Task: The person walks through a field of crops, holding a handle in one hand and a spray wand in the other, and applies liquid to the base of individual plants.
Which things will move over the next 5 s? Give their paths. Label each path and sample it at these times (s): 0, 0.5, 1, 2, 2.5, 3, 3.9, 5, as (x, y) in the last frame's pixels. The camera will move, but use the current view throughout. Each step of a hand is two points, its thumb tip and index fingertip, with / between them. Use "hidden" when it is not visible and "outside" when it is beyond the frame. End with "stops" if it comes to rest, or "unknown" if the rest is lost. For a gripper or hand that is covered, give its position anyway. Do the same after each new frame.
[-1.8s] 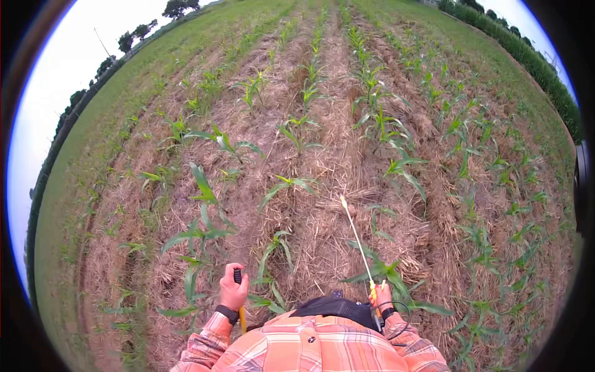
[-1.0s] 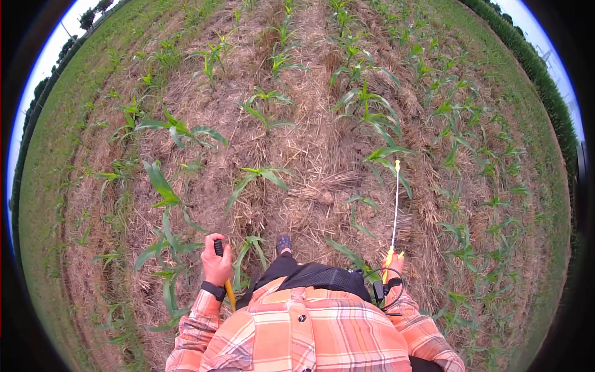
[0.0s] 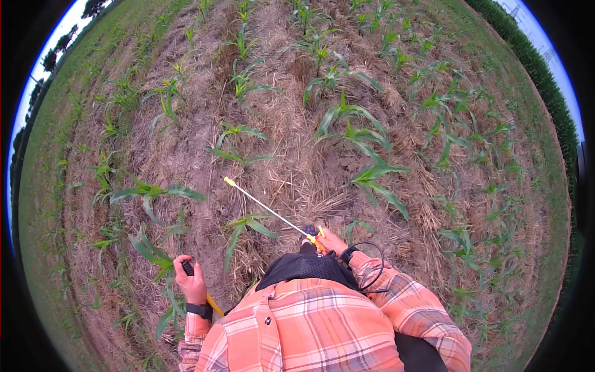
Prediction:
spray wand with yellow nozzle and grip: (277, 215) (369, 165) (384, 139) (259, 83) (321, 59) (353, 46) (252, 28) (331, 8)
yellow pump lever with black grip: (202, 289) (219, 225) (217, 158) (197, 77) (231, 41) (236, 30) (217, 21) outside
left hand: (195, 264)/(189, 259) (217, 198)/(213, 191) (220, 138)/(216, 131) (198, 69)/(195, 65) (232, 36)/(230, 32) (238, 26)/(236, 23) (220, 19)/(217, 18) outside
right hand: (315, 236)/(317, 237) (379, 191)/(377, 194) (386, 164)/(385, 168) (290, 91)/(292, 93) (335, 72)/(335, 75) (356, 57)/(355, 60) (277, 28)/(279, 30) (331, 14)/(330, 17)

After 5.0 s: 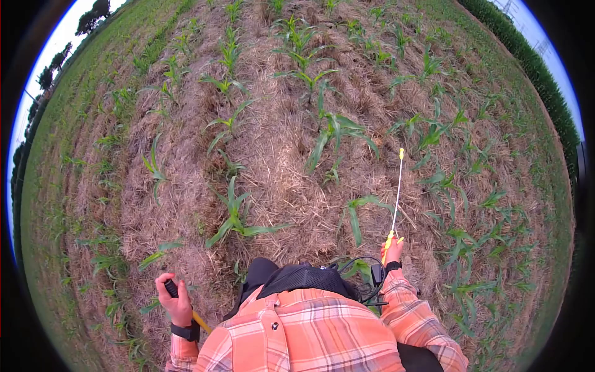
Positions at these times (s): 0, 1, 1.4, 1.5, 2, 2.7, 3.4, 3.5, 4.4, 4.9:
spray wand with yellow nozzle and grip: (397, 205) (227, 171) (287, 133) (310, 131) (361, 127) (225, 103) (280, 70) (294, 66) (279, 47) (226, 53)
yellow pump lever with black grip: (187, 307) (146, 210) (186, 177) (192, 171) (173, 137) (177, 106) (194, 78) (200, 71) (198, 53) (192, 54)
left hand: (180, 283)/(173, 277) (148, 192)/(142, 187) (188, 156)/(185, 153) (195, 148)/(191, 145) (179, 118)/(174, 113) (181, 94)/(179, 92) (197, 69)/(195, 66) (204, 62)/(201, 59) (202, 47)/(199, 45) (195, 50)/(193, 49)
right hand: (395, 237)/(392, 240) (263, 183)/(267, 185) (309, 158)/(311, 160) (326, 155)/(327, 158) (363, 151)/(362, 154) (256, 108)/(260, 110) (293, 82)/(294, 85) (304, 79)/(305, 82) (287, 56)/(288, 58) (248, 52)/(252, 56)

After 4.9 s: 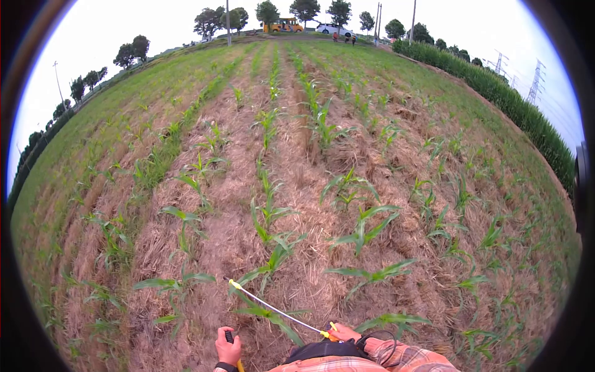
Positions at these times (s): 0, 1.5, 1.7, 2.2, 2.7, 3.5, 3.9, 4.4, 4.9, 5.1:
spray wand with yellow nozzle and grip: (284, 313) (372, 224) (338, 210) (294, 202) (361, 187) (358, 162) (300, 136) (314, 126) (349, 122) (356, 120)
yellow pump lever with black grip: (235, 353) (250, 247) (240, 239) (241, 221) (272, 178) (271, 143) (261, 127) (265, 113) (278, 105) (276, 104)
left hand: (236, 337)/(230, 332) (252, 232)/(249, 226) (240, 224)/(238, 218) (239, 208)/(237, 203) (272, 169)/(271, 164) (273, 138)/(271, 135) (261, 123)/(259, 121) (264, 110)/(263, 108) (278, 104)/(277, 101) (277, 102)/(274, 100)
right hand: (328, 332)/(332, 332) (380, 242)/(380, 247) (353, 229)/(353, 234) (322, 214)/(323, 218) (370, 200)/(370, 204) (365, 172)/(365, 176) (319, 142)/(321, 144) (326, 132)/(327, 135) (353, 130)/(353, 133) (357, 126)/(357, 129)

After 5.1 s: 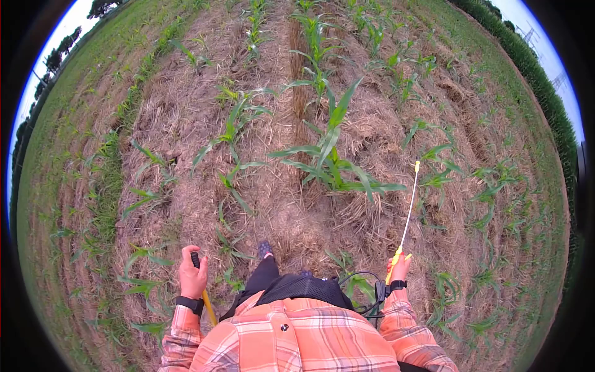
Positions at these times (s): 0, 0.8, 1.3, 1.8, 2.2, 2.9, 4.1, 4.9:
spray wand with yellow nozzle and grip: (407, 223) (251, 160) (315, 119) (386, 115) (326, 83) (246, 76) (328, 47) (257, 35)
yellow pump lever with black grip: (203, 288) (134, 217) (197, 158) (179, 110) (200, 104) (177, 84) (223, 37) (215, 29)
left hand: (204, 257)/(196, 249) (141, 208)/(136, 202) (202, 139)/(198, 137) (184, 97)/(180, 96) (206, 92)/(205, 90) (179, 77)/(178, 75) (227, 33)/(226, 32) (218, 26)/(216, 26)
right hand: (403, 252)/(400, 255) (288, 187)/(291, 190) (332, 147)/(334, 151) (384, 138)/(382, 143) (333, 103)/(333, 108) (270, 83)/(273, 86) (328, 56)/(327, 59) (275, 37)/(277, 40)

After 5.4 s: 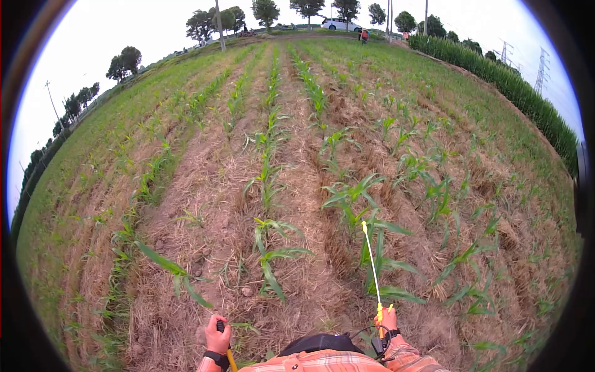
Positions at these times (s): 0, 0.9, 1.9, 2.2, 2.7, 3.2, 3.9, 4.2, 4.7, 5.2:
spray wand with yellow nozzle and grip: (376, 277) (332, 242) (358, 207) (387, 201) (367, 178) (287, 156) (334, 140) (354, 137) (338, 128) (285, 119)
yellow pump lever with black grip: (226, 346) (207, 290) (251, 211) (253, 202) (249, 172) (239, 160) (259, 129) (261, 125) (255, 117) (251, 114)
left hand: (227, 325)/(224, 323) (211, 272)/(208, 270) (254, 198)/(254, 194) (255, 189)/(254, 186) (253, 164)/(252, 161) (241, 154)/(240, 153) (260, 125)/(260, 123) (263, 121)/(262, 119) (257, 114)/(256, 112) (253, 112)/(252, 111)
right hand: (385, 307)/(384, 310) (347, 266)/(348, 270) (371, 229)/(371, 233) (392, 221)/(390, 227) (371, 193)/(371, 198) (309, 164)/(312, 167) (342, 149)/(342, 152) (356, 147)/(356, 150) (340, 135)/(340, 138) (301, 121)/(302, 124)

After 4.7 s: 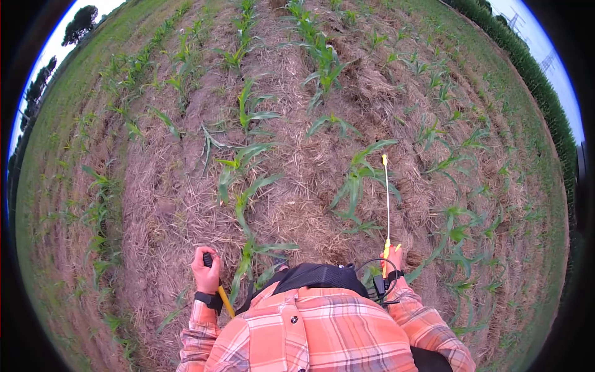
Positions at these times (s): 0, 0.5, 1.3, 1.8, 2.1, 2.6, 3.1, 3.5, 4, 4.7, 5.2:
spray wand with yellow nozzle and grip: (388, 215) (278, 186) (387, 120) (357, 95) (314, 87) (266, 84) (325, 50) (354, 45) (310, 31) (288, 27) (334, 23)
yellow pump lever with black grip: (217, 284) (199, 246) (226, 147) (218, 113) (210, 104) (208, 86) (229, 55) (234, 46) (235, 38) (242, 24) (251, 4)
left hand: (216, 256)/(212, 254) (200, 222)/(197, 219) (228, 130)/(226, 126) (222, 100)/(220, 97) (214, 93)/(212, 90) (210, 78)/(208, 76) (231, 50)/(230, 48) (237, 42)/(235, 40) (237, 35)/(236, 34) (241, 22)/(240, 20) (250, 4)/(249, 2)
right hand: (392, 245)/(390, 248) (319, 212)/(321, 215) (391, 142)/(389, 147) (363, 114)/(363, 119) (329, 103)/(330, 106) (297, 91)/(299, 95) (334, 61)/(334, 65) (355, 55)/(354, 60) (320, 37)/(321, 40) (304, 32)/(305, 34) (339, 30)/(338, 32)

